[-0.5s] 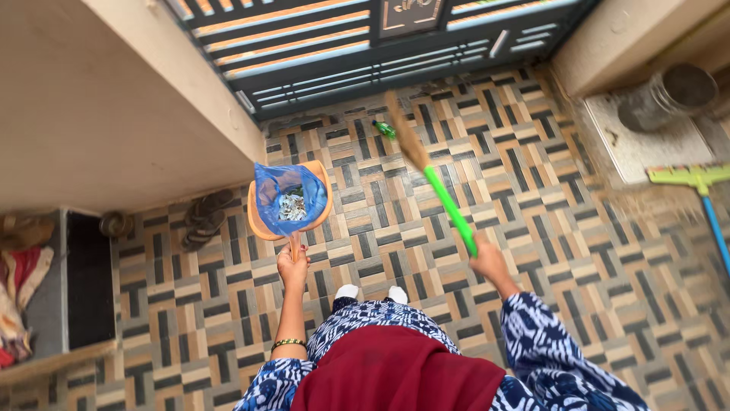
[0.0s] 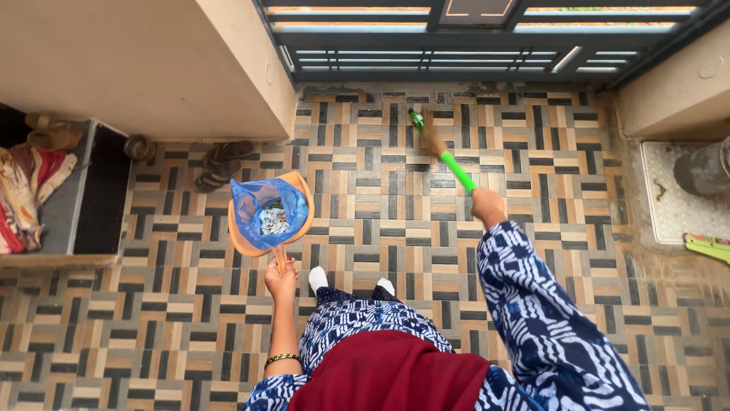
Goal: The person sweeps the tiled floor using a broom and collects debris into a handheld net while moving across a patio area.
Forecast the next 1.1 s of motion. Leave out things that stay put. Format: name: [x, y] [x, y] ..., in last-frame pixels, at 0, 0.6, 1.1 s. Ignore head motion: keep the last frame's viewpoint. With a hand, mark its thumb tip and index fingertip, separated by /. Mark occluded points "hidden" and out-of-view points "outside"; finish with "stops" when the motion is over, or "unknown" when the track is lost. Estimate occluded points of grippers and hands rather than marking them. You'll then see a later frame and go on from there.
broom with green handle: [447, 159] [449, 281] [377, 208]
orange dustpan with blue bag of debris: [271, 215] [274, 212] [242, 235]
small green plastic bottle: [417, 119] [310, 122] [310, 122]
left hand: [290, 256]/[287, 252] [286, 260]/[284, 254] [257, 282]/[257, 279]
right hand: [477, 201]/[475, 194] [448, 342]/[457, 329] [383, 260]/[391, 245]

